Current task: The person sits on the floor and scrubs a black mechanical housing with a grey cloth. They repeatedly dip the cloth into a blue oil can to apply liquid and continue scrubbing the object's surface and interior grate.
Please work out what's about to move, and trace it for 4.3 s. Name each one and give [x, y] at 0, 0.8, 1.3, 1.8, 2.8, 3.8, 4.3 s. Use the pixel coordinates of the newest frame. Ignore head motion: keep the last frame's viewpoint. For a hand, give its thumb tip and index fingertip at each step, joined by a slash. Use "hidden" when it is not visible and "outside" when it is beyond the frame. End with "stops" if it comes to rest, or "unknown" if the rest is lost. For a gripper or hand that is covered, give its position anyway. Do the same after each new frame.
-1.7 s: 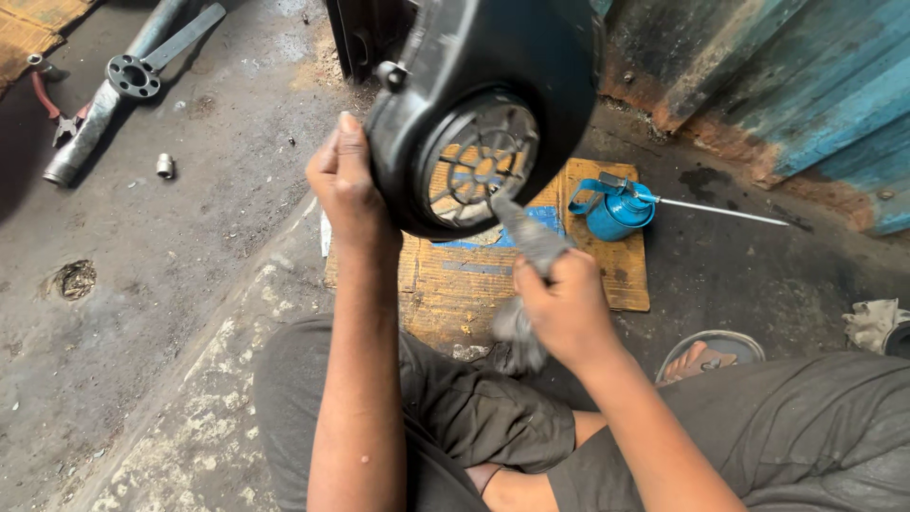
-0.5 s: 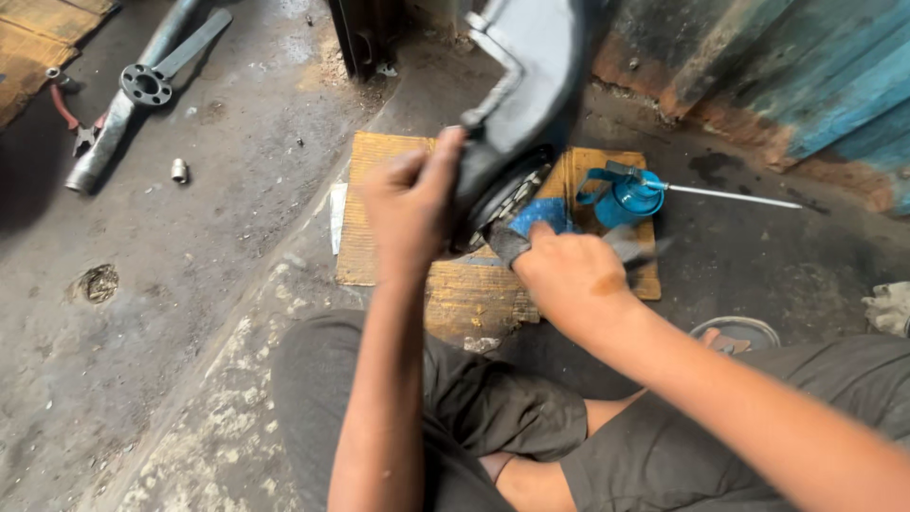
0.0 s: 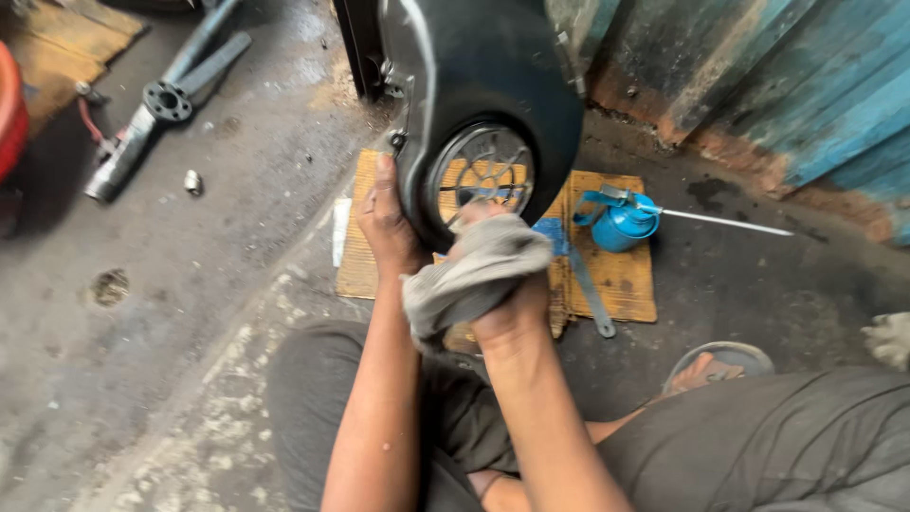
black fan housing with round grate: [483, 114] [443, 112] [404, 109] [444, 119] [489, 126] [495, 122] [515, 114]
grey cloth: [472, 273] [423, 343] [489, 269] [449, 262] [606, 236] [530, 254] [510, 312]
left hand: [379, 158]/[411, 174] [326, 166]/[364, 167] [281, 184]/[347, 167] [306, 173]/[377, 174] [408, 153]/[422, 202] [368, 148]/[406, 189] [383, 159]/[429, 188]
right hand: [470, 224]/[467, 240] [435, 268]/[434, 283] [469, 280]/[480, 293] [443, 280]/[457, 294] [491, 254]/[503, 265] [517, 261]/[524, 274] [519, 218]/[504, 225]

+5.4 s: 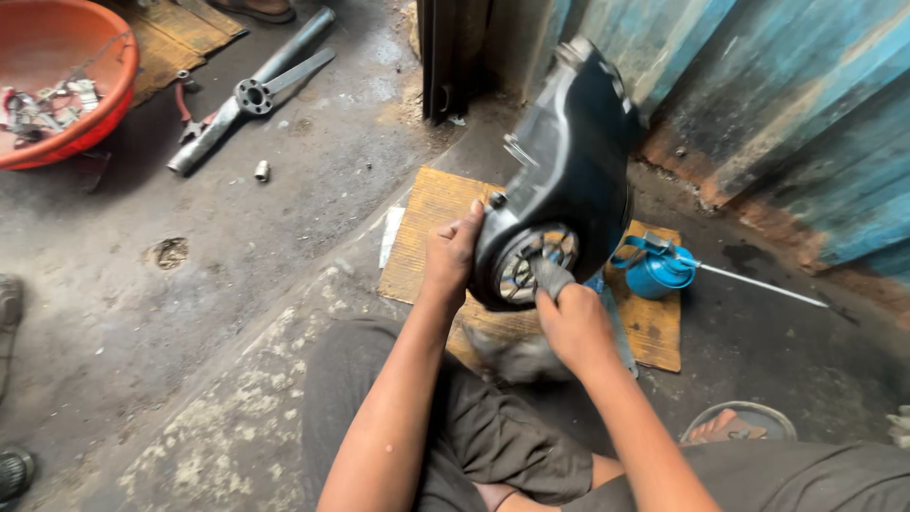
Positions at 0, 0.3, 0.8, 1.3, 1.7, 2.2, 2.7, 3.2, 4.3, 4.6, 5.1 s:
black fan housing with round grate: [562, 192] [585, 211] [603, 207] [603, 202] [572, 207] [552, 148] [534, 210] [523, 201] [575, 169] [545, 202] [537, 216]
grey cloth: [549, 282] [560, 307] [611, 356] [604, 348] [568, 292] [549, 306] [581, 248] [574, 299] [541, 287] [664, 232] [584, 252]
left hand: [476, 206]/[480, 242] [486, 212]/[485, 251] [478, 217]/[517, 234] [485, 217]/[513, 237] [525, 211]/[508, 249] [462, 167]/[466, 215] [474, 182]/[483, 219] [478, 184]/[480, 230] [480, 192]/[508, 214] [481, 181]/[471, 228] [467, 188]/[475, 216]
right hand: [540, 291]/[545, 292] [561, 321]/[570, 295] [623, 308]/[619, 325] [596, 307]/[591, 324] [558, 304]/[557, 298] [568, 229]/[554, 240] [622, 231]/[622, 227] [567, 300]/[573, 286] [624, 245]/[589, 237] [595, 252]/[610, 249] [620, 262]/[591, 251]

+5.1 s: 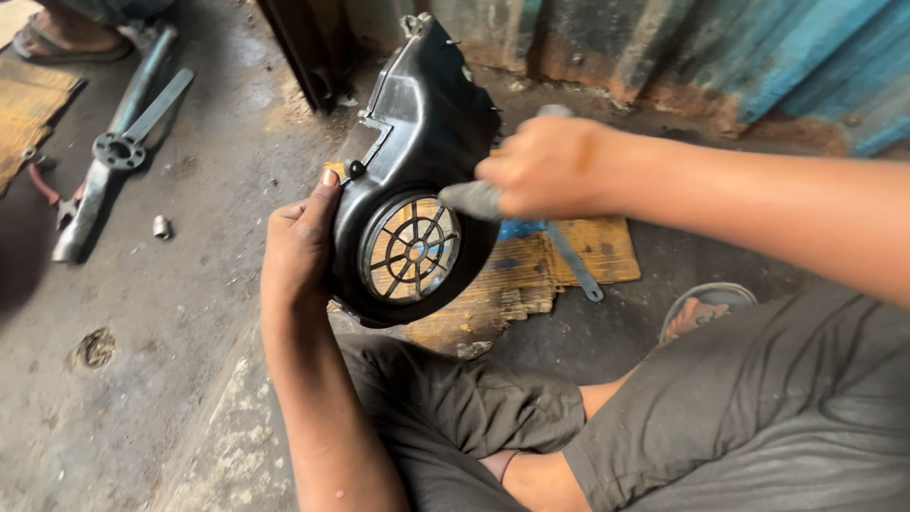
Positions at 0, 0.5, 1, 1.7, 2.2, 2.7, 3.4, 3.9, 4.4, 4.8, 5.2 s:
black fan housing with round grate: [419, 178] [394, 183] [423, 196] [380, 180] [389, 183] [368, 133] [372, 164] [400, 212] [404, 203] [416, 207] [400, 208]
grey cloth: [476, 199] [470, 242] [460, 194] [467, 228] [455, 223] [508, 239] [446, 218] [466, 239] [469, 251] [477, 249] [490, 262]
left hand: [328, 177]/[355, 202] [304, 193]/[339, 206] [323, 201]/[353, 209] [280, 197]/[325, 211] [304, 189]/[347, 218] [251, 212]/[301, 229] [279, 194]/[327, 211] [326, 203]/[359, 222] [334, 188]/[353, 234] [350, 191]/[366, 240] [327, 196]/[355, 233]
right hand: [516, 196]/[483, 195] [467, 261]/[469, 245] [467, 214]/[439, 207] [482, 238]/[468, 222] [487, 223]/[491, 218] [538, 162]/[526, 155] [446, 219]/[432, 213] [495, 258]/[437, 246] [473, 261]/[447, 246] [498, 252]/[489, 249] [508, 278]/[501, 262]

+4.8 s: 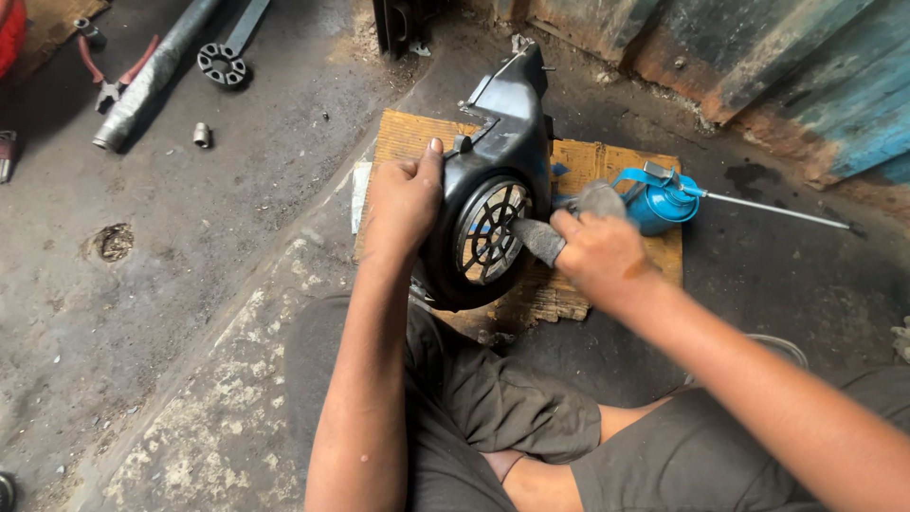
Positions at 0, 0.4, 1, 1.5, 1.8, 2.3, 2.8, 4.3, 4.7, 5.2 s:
black fan housing with round grate: [498, 178] [480, 175] [491, 176] [488, 183] [493, 187] [495, 200] [498, 191] [500, 186] [520, 187] [498, 196]
grey cloth: [545, 239] [555, 256] [546, 267] [538, 283] [527, 258] [541, 274] [556, 296] [501, 292] [528, 372] [523, 218]
left hand: [435, 143]/[436, 199] [411, 142]/[426, 188] [423, 146]/[438, 187] [426, 149]/[438, 195] [435, 156]/[444, 204] [446, 163]/[434, 217] [437, 152]/[428, 208] [433, 153]/[444, 199] [407, 171]/[430, 185] [396, 198]/[430, 191]
right hand: [566, 248]/[558, 242] [569, 278]/[567, 259] [532, 277]/[535, 288] [529, 295]/[529, 289] [545, 269]/[542, 260] [536, 290]/[532, 271] [546, 305]/[540, 303] [494, 313]/[509, 311] [506, 293]/[517, 332] [500, 239]/[525, 243]

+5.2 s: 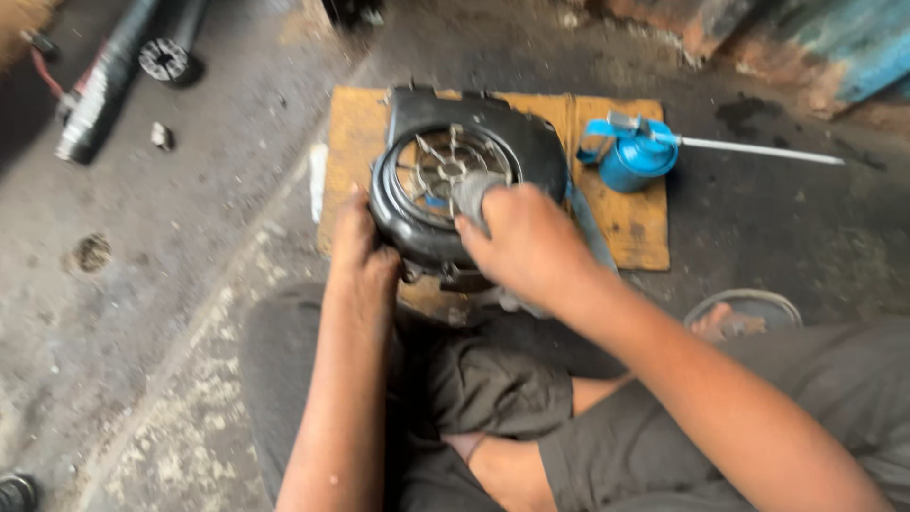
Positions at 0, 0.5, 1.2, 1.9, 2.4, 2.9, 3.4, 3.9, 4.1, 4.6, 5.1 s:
black fan housing with round grate: [466, 174] [461, 188] [466, 185] [467, 164] [463, 169] [465, 169] [465, 171] [466, 174] [461, 170] [465, 169] [444, 172]
grey cloth: [479, 196] [521, 171] [532, 229] [553, 286] [552, 262] [543, 273] [537, 266] [526, 268] [526, 266] [527, 262] [543, 257]
left hand: [361, 184]/[395, 174] [362, 193]/[389, 186] [367, 194]/[395, 187] [385, 171]/[427, 196] [385, 173]/[430, 193] [387, 172]/[432, 192] [390, 173]/[432, 195] [393, 174]/[426, 215] [386, 180]/[426, 221] [397, 180]/[434, 228] [362, 171]/[401, 214]
right hand: [456, 221]/[486, 222] [528, 180]/[516, 169] [549, 241]/[527, 225] [545, 243]/[529, 246] [593, 261]/[582, 264] [552, 267]/[562, 255] [550, 253]/[535, 234] [519, 255]/[513, 245] [509, 247]/[506, 235] [529, 249]/[513, 238] [555, 229]/[549, 210]

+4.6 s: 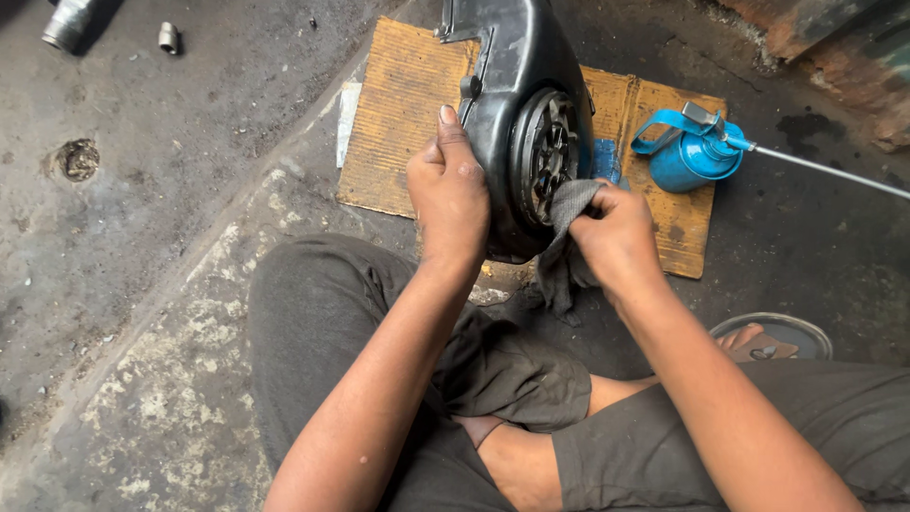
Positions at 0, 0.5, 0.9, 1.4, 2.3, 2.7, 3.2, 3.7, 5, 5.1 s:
black fan housing with round grate: [526, 114] [501, 113] [514, 125] [509, 129] [516, 143] [530, 133] [544, 105] [644, 75] [604, 74] [604, 77]
grey cloth: [566, 230] [584, 228] [550, 233] [566, 228] [550, 228] [564, 221] [578, 191] [599, 192] [583, 171] [582, 173]
left hand: [446, 114]/[477, 177] [406, 97]/[443, 155] [439, 88]/[462, 157] [426, 92]/[451, 149] [437, 94]/[458, 147] [474, 64]/[481, 127] [495, 21]/[474, 90] [597, 67]/[571, 125] [555, 63]/[533, 129] [541, 64]/[525, 134]
right hand: [571, 216]/[556, 202] [603, 199]/[601, 177] [556, 216]/[546, 203] [567, 212]/[566, 197] [574, 199]/[568, 191] [591, 176]/[584, 167] [593, 144]/[589, 134] [613, 162]/[617, 133] [584, 162]/[585, 160] [584, 171]/[585, 161]

